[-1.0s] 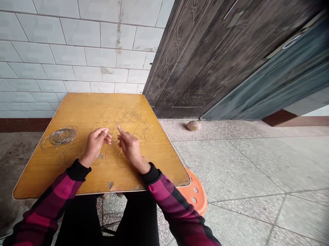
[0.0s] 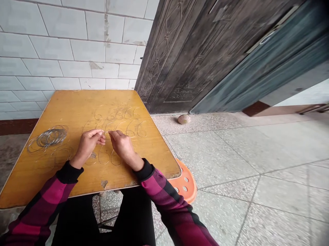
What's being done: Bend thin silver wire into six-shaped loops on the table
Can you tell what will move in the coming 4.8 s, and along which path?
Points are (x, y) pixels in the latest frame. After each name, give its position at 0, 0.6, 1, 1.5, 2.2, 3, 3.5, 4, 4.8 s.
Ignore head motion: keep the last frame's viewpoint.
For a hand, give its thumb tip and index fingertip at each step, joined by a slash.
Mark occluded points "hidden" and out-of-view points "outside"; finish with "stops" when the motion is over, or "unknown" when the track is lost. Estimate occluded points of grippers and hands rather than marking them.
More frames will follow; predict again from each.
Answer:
thin silver wire piece: (105, 128) (105, 129) (105, 128) (106, 127) (106, 129) (106, 128) (119, 124) (127, 150) (124, 156)
left hand: (103, 132)/(104, 133) (102, 132)/(104, 133) (103, 134)/(105, 136) (105, 136)/(106, 141) (103, 137)/(104, 143) (102, 133)/(102, 131) (102, 132)/(101, 130) (105, 136)/(105, 134) (46, 165)/(49, 161)
right hand: (112, 136)/(107, 133) (111, 136)/(107, 134) (111, 136)/(107, 135) (112, 134)/(108, 133) (111, 134)/(107, 135) (111, 132)/(109, 133) (126, 131)/(124, 131) (135, 155)/(132, 153) (142, 159)/(141, 157)

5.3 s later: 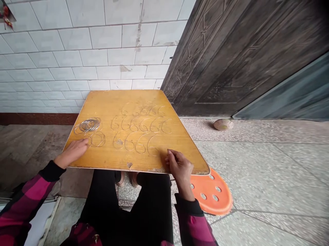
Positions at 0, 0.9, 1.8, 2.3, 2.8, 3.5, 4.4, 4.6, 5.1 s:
thin silver wire piece: hidden (89, 134) (89, 129) (97, 127) (138, 131) (140, 121) (140, 114) (142, 118) (144, 125)
left hand: (85, 146)/(87, 149) (77, 132)/(80, 133) (77, 129)/(80, 129) (85, 127)/(86, 126) (136, 124)/(137, 127) (138, 128)/(136, 132) (137, 130)/(134, 133) (138, 131)/(136, 135) (139, 136)/(137, 139)
right hand: (169, 151)/(167, 152) (113, 145)/(109, 144) (99, 134)/(100, 136) (107, 136)/(107, 138) (143, 136)/(138, 133) (138, 125)/(134, 124) (160, 113)/(159, 114) (137, 127)/(134, 125) (148, 119)/(147, 119)

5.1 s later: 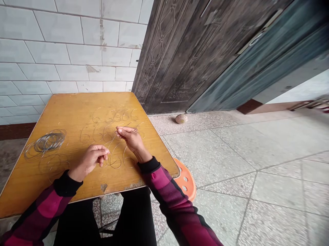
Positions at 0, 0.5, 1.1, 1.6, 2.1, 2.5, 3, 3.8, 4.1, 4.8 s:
thin silver wire piece: (114, 137) (113, 131) (94, 135) (95, 126) (100, 127) (102, 127) (104, 131) (103, 129) (104, 130) (106, 132)
left hand: (110, 151)/(108, 155) (107, 146)/(105, 150) (98, 138)/(98, 139) (98, 138)/(98, 138) (100, 137)/(101, 138) (100, 138)/(102, 140) (104, 142)/(104, 146) (102, 139)/(103, 140) stops
right hand: (118, 130)/(117, 128) (140, 116)/(140, 115) (108, 141)/(107, 140) (111, 137)/(109, 130) (110, 141)/(102, 134) (110, 142)/(103, 137) (109, 139)/(107, 142) (108, 136)/(108, 140) (107, 138)/(107, 142) (108, 137)/(108, 143)

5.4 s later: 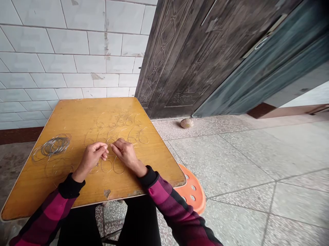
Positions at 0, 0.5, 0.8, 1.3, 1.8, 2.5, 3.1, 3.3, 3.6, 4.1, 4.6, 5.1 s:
thin silver wire piece: (111, 141) (109, 139) (115, 145) (144, 149) (142, 155) (142, 158) stops
thin silver wire piece: hidden hidden hidden hidden hidden hidden (67, 172) (64, 172) (53, 168) (49, 163) (48, 165) (85, 168)
left hand: (108, 146)/(108, 150) (105, 143)/(106, 145) (108, 146)/(108, 148) (110, 150)/(110, 148) (100, 150)/(101, 149) (54, 181)/(57, 177) (60, 176)/(61, 181) (56, 174)/(57, 181) (43, 168)/(44, 172) (34, 163)/(38, 160) (37, 166)/(40, 163) (82, 173)/(83, 172)
right hand: (111, 145)/(114, 151) (112, 144)/(111, 144) (116, 148)/(117, 153) (150, 156)/(153, 160) (150, 161)/(151, 166) (160, 170)/(157, 166) (160, 172)/(158, 168) (160, 172)/(158, 168) (159, 172)/(157, 168) (86, 178)/(84, 171) (55, 164)/(57, 160) (87, 171)/(86, 164)

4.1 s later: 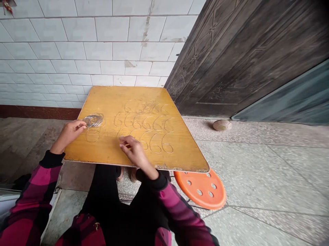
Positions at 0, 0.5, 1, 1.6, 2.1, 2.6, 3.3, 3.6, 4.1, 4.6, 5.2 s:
thin silver wire piece: (94, 130) (95, 130) (122, 136) (141, 128) (141, 124) (141, 124) (138, 129) (139, 129) (139, 127) (135, 138) (140, 128)
left hand: (85, 127)/(86, 126) (90, 129)/(90, 127) (121, 139)/(120, 139) (135, 126)/(137, 129) (127, 116)/(126, 121) (123, 114)/(121, 118) (137, 128)/(135, 134) (138, 130)/(136, 134) stops
right hand: (121, 145)/(119, 140) (100, 130)/(100, 128) (126, 138)/(123, 134) (144, 126)/(142, 128) (156, 123)/(155, 124) (169, 123)/(169, 124) (137, 126)/(136, 126) (142, 123)/(141, 124) (173, 113)/(174, 114) (138, 127)/(136, 127) (146, 122)/(147, 123)

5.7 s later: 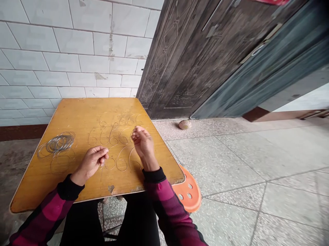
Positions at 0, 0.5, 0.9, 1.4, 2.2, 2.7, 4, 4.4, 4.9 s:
thin silver wire piece: (109, 140) (109, 151) (110, 149) (107, 153) (91, 134) (95, 130) (102, 141) (102, 142) (102, 136)
left hand: (109, 150)/(106, 154) (109, 151)/(109, 154) (110, 153)/(109, 156) (106, 148)/(104, 150) (97, 142)/(97, 142) (98, 141)/(99, 142) (102, 146)/(103, 151) (100, 148)/(100, 154) (98, 144)/(99, 150)
right hand: (135, 130)/(135, 129) (109, 146)/(110, 145) (115, 141)/(116, 141) (131, 130)/(131, 129) (112, 144)/(112, 143) (113, 139)/(109, 134) (108, 146)/(105, 146) (106, 145)/(104, 146) (106, 145)/(105, 148)

